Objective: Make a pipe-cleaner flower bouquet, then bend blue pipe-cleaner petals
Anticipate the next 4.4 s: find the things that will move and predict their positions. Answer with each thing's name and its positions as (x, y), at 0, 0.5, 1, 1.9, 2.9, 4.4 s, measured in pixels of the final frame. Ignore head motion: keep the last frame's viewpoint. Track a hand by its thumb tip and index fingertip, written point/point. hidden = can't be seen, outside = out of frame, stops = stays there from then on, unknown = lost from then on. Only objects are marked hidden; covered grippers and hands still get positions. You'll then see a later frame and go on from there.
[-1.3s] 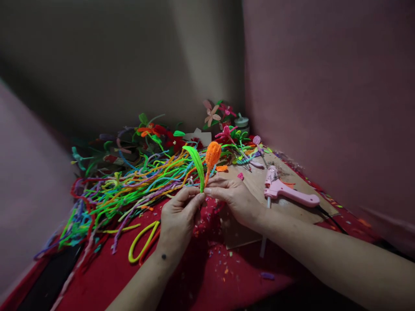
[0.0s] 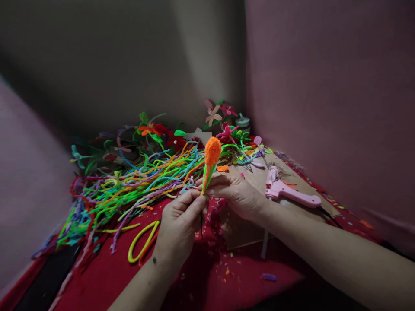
orange pipe-cleaner tulip with green leaf: (209, 168) (211, 175) (212, 169) (209, 170) (212, 179) (209, 168)
left hand: (208, 198)/(207, 203) (208, 209)/(206, 218) (208, 202)/(205, 198) (207, 203)/(208, 192) (206, 215)/(206, 227) (209, 199)/(207, 194)
right hand: (208, 195)/(203, 187) (209, 204)/(201, 199) (204, 192)/(202, 187) (207, 192)/(204, 191) (207, 211)/(200, 205) (204, 190)/(202, 189)

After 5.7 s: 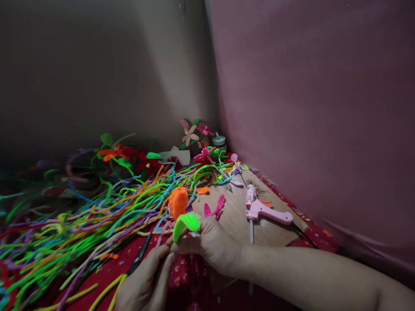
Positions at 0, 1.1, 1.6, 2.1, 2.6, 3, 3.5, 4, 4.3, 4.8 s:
orange pipe-cleaner tulip with green leaf: (178, 219) (180, 212) (181, 214) (187, 210) (185, 211) (185, 211) (188, 211) (181, 211) (181, 211) (185, 209)
left hand: (180, 260)/(177, 248) (174, 253)/(173, 263) (176, 257)/(180, 262) (180, 261)/(182, 254) (175, 253)/(175, 268) (178, 252)/(178, 270) (178, 258)/(183, 254) (173, 253)/(170, 272) (175, 254)/(178, 269) (175, 261)/(181, 261)
right hand: (171, 254)/(178, 248) (171, 258)/(166, 250) (172, 260)/(166, 255) (174, 248)/(172, 248) (173, 253)/(166, 251) (175, 250)/(169, 249) (175, 248)/(171, 249) (175, 251)/(160, 249) (175, 250)/(166, 244) (176, 249)/(169, 243)

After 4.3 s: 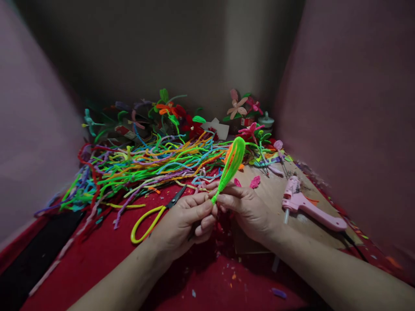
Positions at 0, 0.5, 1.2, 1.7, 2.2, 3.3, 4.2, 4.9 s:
orange pipe-cleaner tulip with green leaf: (228, 169) (229, 170) (229, 173) (233, 176) (233, 172) (228, 170) (226, 170) (230, 173)
left hand: (215, 203)/(215, 215) (211, 209)/(215, 212) (214, 203)/(216, 213) (210, 210)/(215, 217) (215, 201)/(211, 216) (215, 202)/(212, 216) (213, 205)/(214, 211) (215, 208)/(216, 205)
right hand: (217, 199)/(209, 191) (215, 199)/(209, 193) (215, 203)/(206, 197) (215, 199)/(206, 193) (214, 201)/(204, 193) (216, 200)/(207, 195) (215, 203)/(206, 196) (215, 201)/(211, 200)

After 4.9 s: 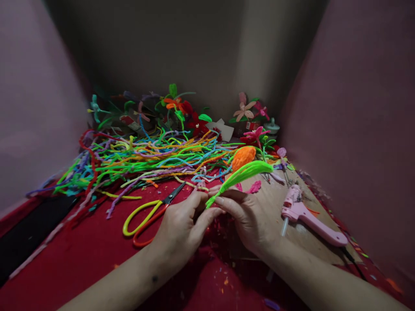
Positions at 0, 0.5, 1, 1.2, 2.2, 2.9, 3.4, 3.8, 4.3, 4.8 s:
orange pipe-cleaner tulip with green leaf: (233, 174) (233, 175) (232, 169) (231, 170) (236, 176) (239, 173) (240, 179) (236, 174) (233, 171) (233, 172)
left hand: (214, 208)/(215, 206) (209, 210)/(212, 212) (216, 202)/(215, 213) (212, 203)/(213, 212) (211, 206)/(215, 214) (213, 204)/(213, 219) (209, 209)/(211, 206) (208, 204)/(212, 208) (214, 202)/(211, 212) (210, 212)/(213, 206)
right hand: (215, 201)/(211, 199) (214, 201)/(208, 203) (215, 200)/(208, 194) (215, 201)/(207, 191) (216, 201)/(213, 199) (216, 204)/(213, 195) (214, 202)/(209, 199) (214, 205)/(207, 200) (215, 205)/(211, 197) (215, 203)/(213, 198)

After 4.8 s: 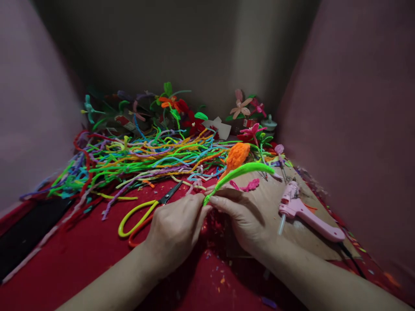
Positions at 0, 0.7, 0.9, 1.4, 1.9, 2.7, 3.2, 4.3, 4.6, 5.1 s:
left hand: (206, 211)/(208, 205) (209, 201)/(204, 214) (207, 201)/(204, 214) (208, 211)/(213, 211) (209, 199)/(206, 213) (205, 204)/(211, 203) (207, 200)/(206, 209) (209, 202)/(207, 208) (208, 209)/(210, 206) (209, 203)/(208, 216)

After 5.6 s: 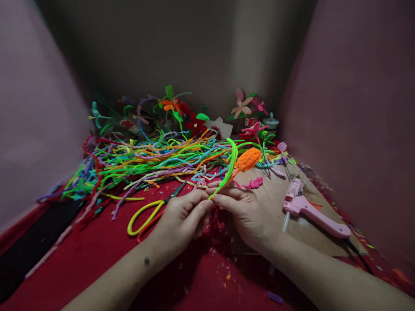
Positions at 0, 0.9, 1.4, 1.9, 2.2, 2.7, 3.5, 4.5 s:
left hand: (214, 203)/(212, 215) (212, 201)/(213, 208) (213, 201)/(212, 211) (207, 203)/(211, 195) (210, 200)/(212, 207) (213, 200)/(211, 210) (211, 202)/(211, 209) (210, 201)/(216, 202)

